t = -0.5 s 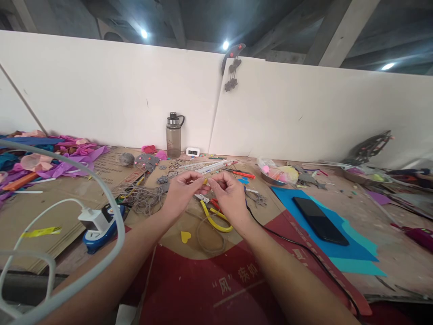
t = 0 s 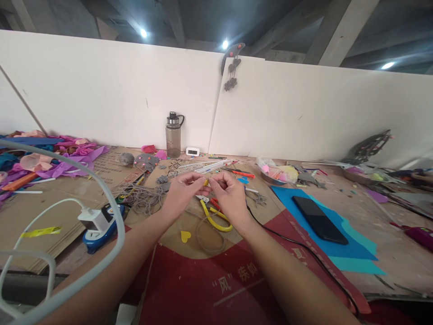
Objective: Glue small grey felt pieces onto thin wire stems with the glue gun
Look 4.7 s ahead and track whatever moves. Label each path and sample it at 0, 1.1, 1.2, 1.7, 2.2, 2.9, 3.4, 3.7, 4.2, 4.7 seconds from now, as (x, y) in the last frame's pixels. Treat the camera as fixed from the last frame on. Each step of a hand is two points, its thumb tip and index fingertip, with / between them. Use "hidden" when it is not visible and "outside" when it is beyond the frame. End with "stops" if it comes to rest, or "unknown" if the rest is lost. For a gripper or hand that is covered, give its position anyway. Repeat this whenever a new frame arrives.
small yellow felt piece on thin wire stem: (206, 181) (204, 181) (204, 181) (208, 184) (207, 185) (164, 156) (186, 163) stops
blue hot glue gun: (244, 190) (244, 190) (244, 190) (244, 190) (244, 190) (238, 189) (235, 189) (230, 183) (219, 171) (217, 173)
left hand: (207, 178)/(208, 180) (203, 177)/(203, 180) (204, 178)/(204, 181) (205, 174)/(209, 182) (208, 184)/(208, 186) (163, 155)/(161, 157) (183, 160)/(182, 162) stops
right hand: (211, 180)/(211, 185) (209, 182)/(211, 189) (210, 182)/(211, 189) (213, 181)/(215, 186) (211, 186)/(211, 188) (212, 193)/(205, 198) (236, 192)/(246, 199) unknown

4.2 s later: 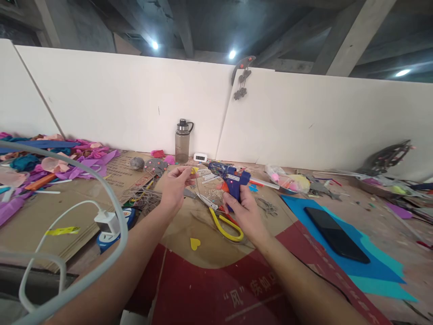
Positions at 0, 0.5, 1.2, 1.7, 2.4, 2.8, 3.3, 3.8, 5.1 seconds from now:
small yellow felt piece on thin wire stem: (195, 170) (197, 171) (198, 171) (198, 172) (198, 172) (198, 172) (198, 171) (199, 170) (205, 175)
blue hot glue gun: (231, 178) (229, 180) (226, 182) (225, 183) (225, 183) (229, 183) (229, 183) (235, 180) (248, 199)
left hand: (194, 167)/(191, 170) (196, 168)/(194, 171) (196, 168)/(195, 170) (197, 169)/(197, 171) (197, 169)/(196, 171) (198, 169)/(195, 171) (197, 169)/(195, 171) (197, 168)/(195, 171) (203, 174)/(202, 175)

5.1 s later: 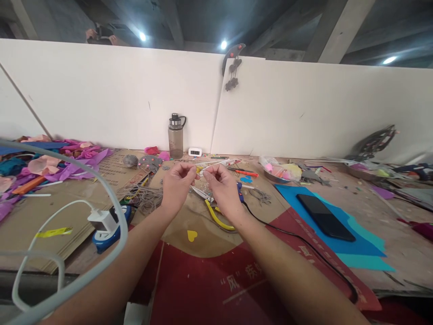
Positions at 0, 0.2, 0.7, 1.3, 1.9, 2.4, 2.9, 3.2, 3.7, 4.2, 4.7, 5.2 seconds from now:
small yellow felt piece on thin wire stem: (198, 169) (200, 171) (204, 172) (205, 172) (206, 173) (206, 174) (209, 176) (209, 179) (208, 178) (207, 178) (208, 180) (186, 165)
left hand: (196, 168)/(196, 169) (198, 168)/(197, 170) (201, 169)/(201, 168) (204, 170)/(203, 172) (204, 170)/(203, 173) (205, 170)/(204, 174) (209, 173)/(208, 174) (207, 172)/(208, 178) (206, 182)/(209, 182) (205, 181)/(206, 181) (208, 182)/(208, 183) (185, 168)/(185, 169)
right hand: (206, 172)/(206, 175) (208, 170)/(209, 176) (211, 171)/(212, 177) (212, 172)/(212, 178) (212, 172)/(210, 176) (213, 172)/(212, 177) (214, 173)/(215, 179) (214, 175)/(214, 180) (213, 179)/(212, 184) (213, 178)/(210, 177) (213, 178)/(211, 180) (212, 180)/(209, 184)

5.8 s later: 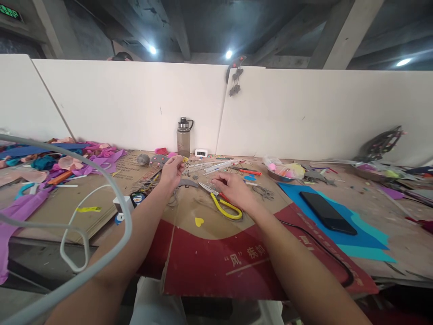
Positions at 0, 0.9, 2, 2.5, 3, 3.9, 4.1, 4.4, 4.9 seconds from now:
small yellow felt piece on thin wire stem: (185, 160) (183, 162) (182, 157) (194, 156) (201, 157) stops
blue hot glue gun: hidden (235, 183) (235, 183) (235, 183) (234, 177) (232, 158) (230, 158) (225, 161) (224, 162)
left hand: (185, 158)/(180, 159) (183, 163)/(183, 164) (181, 156)/(178, 158) (191, 152)/(188, 155) (198, 155)/(196, 158) stops
right hand: (214, 180)/(215, 187) (214, 206)/(218, 212) (229, 217)/(226, 224) (244, 177)/(247, 183) unknown

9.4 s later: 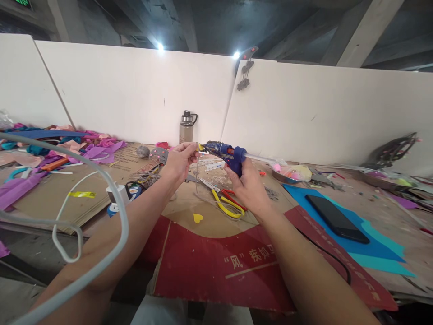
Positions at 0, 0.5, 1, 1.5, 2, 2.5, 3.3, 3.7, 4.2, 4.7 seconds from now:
small yellow felt piece on thin wire stem: (200, 147) (200, 147) (198, 145) (200, 147) (198, 144) (201, 147) (215, 157) (220, 161) stops
blue hot glue gun: (229, 154) (229, 154) (229, 154) (229, 154) (229, 154) (237, 149) hidden hidden hidden hidden
left hand: (200, 144)/(197, 147) (200, 144)/(197, 147) (197, 142)/(194, 145) (199, 144)/(197, 147) (196, 142)/(194, 144) (200, 144)/(197, 147) (212, 160)/(213, 158) (219, 160)/(216, 158) (221, 159)/(217, 161) (222, 159)/(219, 160)
right hand: (228, 167)/(229, 159) (228, 167)/(230, 158) (229, 167)/(230, 159) (228, 167)/(230, 159) (228, 168)/(229, 160) (234, 163)/(236, 157) (226, 161)/(229, 162) (223, 164)/(226, 163) (225, 163)/(223, 167) (226, 164)/(225, 167)

